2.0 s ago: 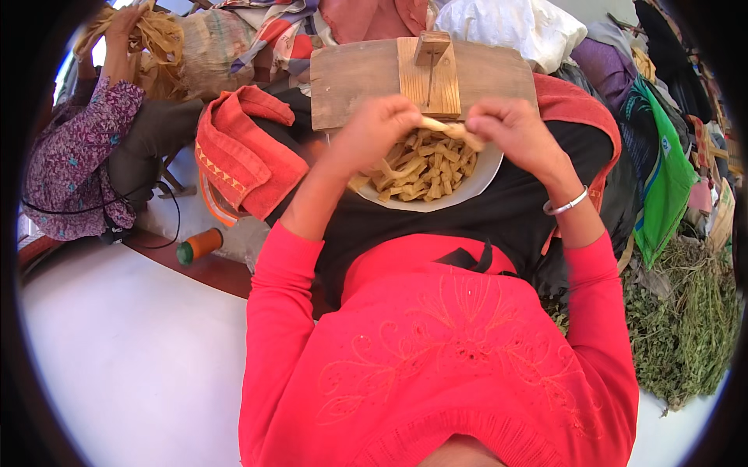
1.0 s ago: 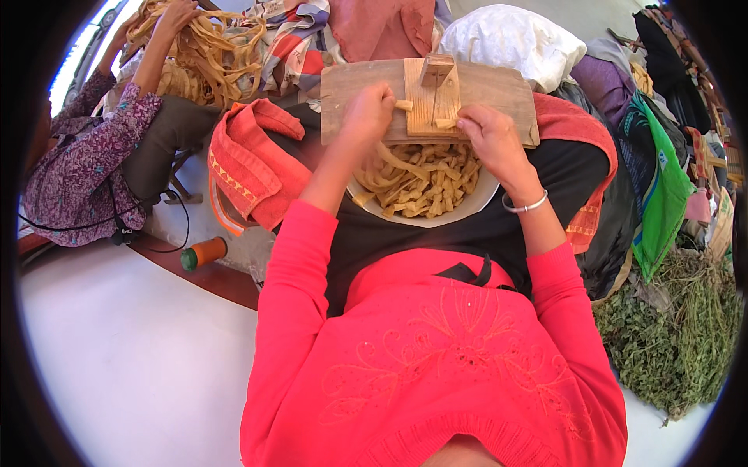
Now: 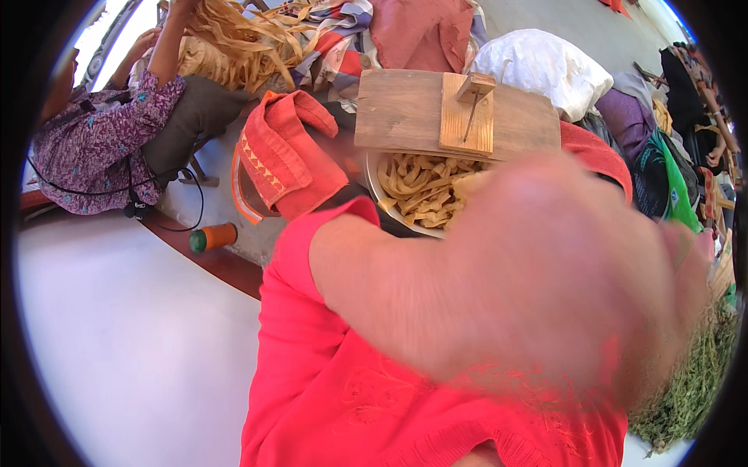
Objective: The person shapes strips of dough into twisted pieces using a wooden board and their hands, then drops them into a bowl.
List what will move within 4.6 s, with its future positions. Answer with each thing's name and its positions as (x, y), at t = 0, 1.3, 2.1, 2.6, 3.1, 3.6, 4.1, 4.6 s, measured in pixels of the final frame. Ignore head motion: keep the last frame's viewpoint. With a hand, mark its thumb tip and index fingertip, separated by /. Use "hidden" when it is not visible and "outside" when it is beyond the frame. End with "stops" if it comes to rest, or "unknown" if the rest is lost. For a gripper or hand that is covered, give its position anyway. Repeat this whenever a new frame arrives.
pale yellow dough strip: (470, 184) (481, 185) (474, 175) (456, 168) (453, 138) (439, 121) (472, 215) (502, 165)
left hand: (628, 264)/(609, 242) (482, 204)/(481, 180) (455, 179)/(459, 172) (470, 157)/(466, 159) (454, 127)/(456, 130) (435, 110)/(431, 110) (470, 184)/(464, 189) (501, 189)/(509, 174)
right hand: (545, 200)/(517, 199) (478, 189)/(469, 182) (484, 166)/(486, 143) (485, 155)/(479, 150) (492, 130)/(484, 127) (492, 127)/(492, 120) (480, 207)/(485, 213) (506, 151)/(504, 134)

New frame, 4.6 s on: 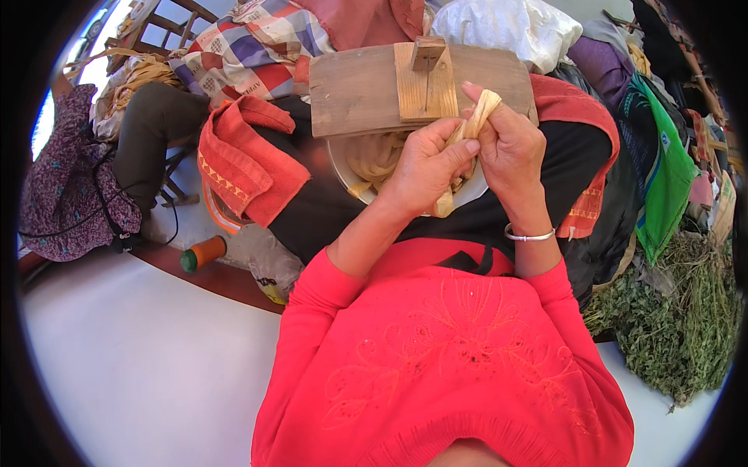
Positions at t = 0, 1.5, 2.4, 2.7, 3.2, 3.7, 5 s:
pale yellow dough strip: (471, 128) (449, 145) (392, 98) (434, 149) (476, 139) (464, 150) (446, 147)
left hand: (474, 153)/(480, 137) (440, 146)/(441, 144) (382, 97)/(378, 90) (437, 127)/(449, 134) (474, 160)/(482, 148) (450, 161)/(453, 151) (434, 148)/(430, 145)
right hand: (473, 113)/(467, 95) (457, 140)/(451, 143) (453, 101)/(453, 95) (441, 107)/(452, 109) (470, 128)/(454, 117) (466, 148)/(466, 147) (448, 151)/(442, 147)

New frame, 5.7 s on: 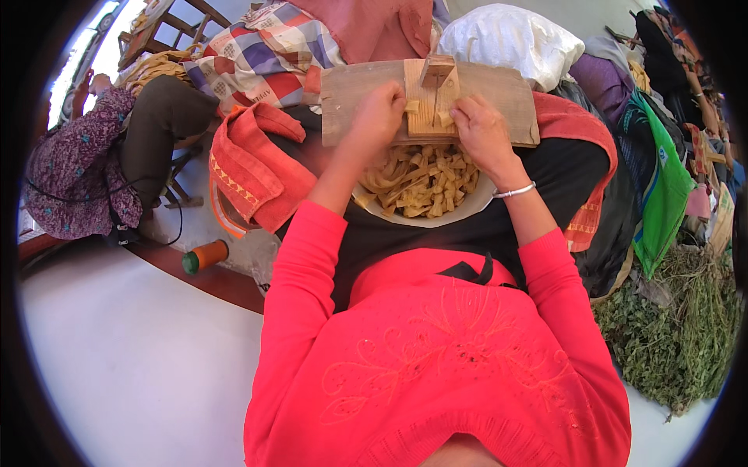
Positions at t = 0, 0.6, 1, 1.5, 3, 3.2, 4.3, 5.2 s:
pale yellow dough strip: (410, 107) (435, 173) (458, 143) (463, 157) (444, 186) (446, 177) (447, 178) (455, 166)
left hand: (404, 101)/(401, 102) (428, 133)/(425, 148) (467, 162)/(472, 140) (444, 165)/(449, 154) (435, 173)/(434, 175) (442, 180)/(440, 179) (441, 181)/(444, 173) (433, 169)/(433, 163)
right hand: (454, 113)/(455, 109) (445, 164)/(455, 175) (461, 131)/(450, 122) (458, 154)/(454, 160) (447, 184)/(442, 173) (454, 181)/(452, 155) (448, 181)/(455, 182) (474, 174)/(475, 171)

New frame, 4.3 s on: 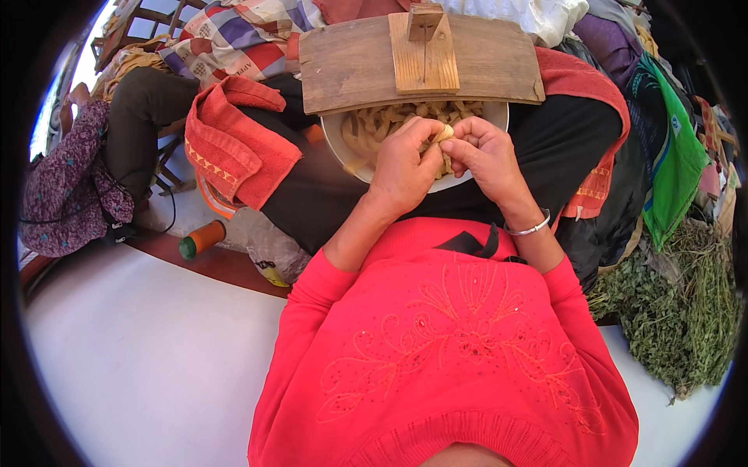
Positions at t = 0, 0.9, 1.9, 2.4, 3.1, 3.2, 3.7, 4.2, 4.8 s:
pale yellow dough strip: (443, 138) (451, 124) (419, 109) (431, 148) (438, 111) (440, 112) (443, 135) (431, 115) (441, 117)
left hand: (437, 142)/(440, 132) (427, 129)/(426, 121) (409, 96)/(430, 109) (428, 136)/(429, 125) (441, 119)/(437, 116) (442, 123)/(439, 118) (434, 134)/(441, 120) (420, 120)/(421, 110) (425, 125)/(425, 114)
right hand: (444, 141)/(453, 141) (473, 133)/(474, 129) (440, 168)/(426, 152) (434, 149)/(436, 137) (451, 97)/(442, 99) (447, 101)/(438, 104) (442, 110)/(433, 117) (433, 120)/(428, 115) (458, 115)/(439, 108)

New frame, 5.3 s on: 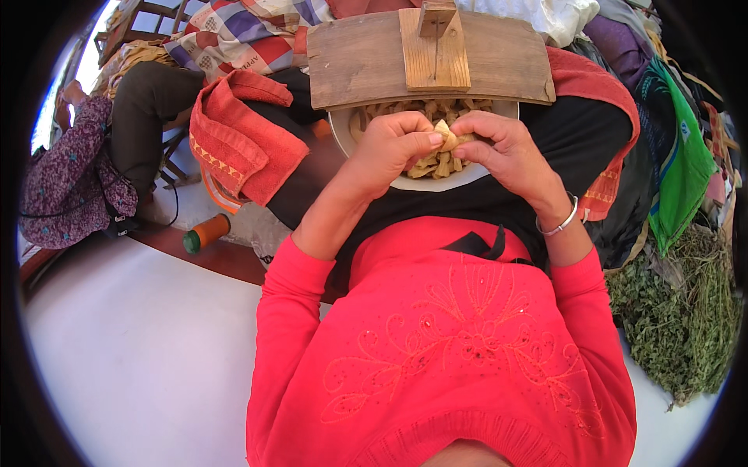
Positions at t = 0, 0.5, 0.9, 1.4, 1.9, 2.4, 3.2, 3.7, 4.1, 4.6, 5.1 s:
pale yellow dough strip: (445, 137) (445, 142) (450, 179) (464, 193) (461, 154) (440, 51) hidden hidden hidden hidden hidden
long pale yellow dough strip: hidden hidden hidden hidden hidden hidden (383, 122) (432, 133) (408, 362) (312, 185) (407, 138)
left hand: (440, 135)/(432, 144) (431, 153)/(422, 172) (426, 184)/(413, 217) (454, 198)/(437, 195) (439, 162)/(441, 153) (421, 53)/(421, 47) (411, 150)/(405, 146) (429, 150)/(417, 151) (416, 435)/(374, 389) (290, 186)/(285, 178) (467, 186)/(469, 178)
right hand: (462, 148)/(456, 131) (472, 150)/(469, 134) (485, 177)/(488, 166) (472, 200)/(484, 192) (489, 156)/(484, 149) (467, 50)/(464, 49) (469, 127)/(471, 123) (468, 142)/(466, 122) (477, 223)/(488, 216) (535, 211)/(536, 199) (514, 199)/(517, 194)

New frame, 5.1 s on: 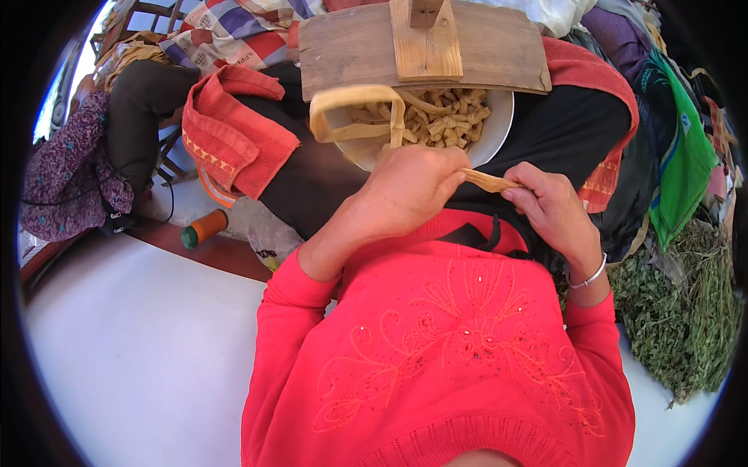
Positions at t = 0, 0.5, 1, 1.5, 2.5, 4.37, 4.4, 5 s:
long pale yellow dough strip: (396, 128) (446, 121) (411, 100) (401, 92) (388, 91) (408, 99) (406, 129) (474, 88)
left hand: (459, 176)/(461, 168) (463, 76)/(451, 85) (475, 100)/(483, 91) (464, 117)/(464, 90) (439, 111)/(436, 105) (410, 68)/(413, 73) (418, 72)/(422, 77) (462, 91)/(475, 80)
right hand: (508, 189)/(511, 184) (459, 186)/(447, 182) (479, 76)/(473, 58) (465, 100)/(447, 99) (456, 111)/(452, 94) (441, 71)/(450, 69) (436, 73)/(446, 72) (474, 73)/(454, 60)

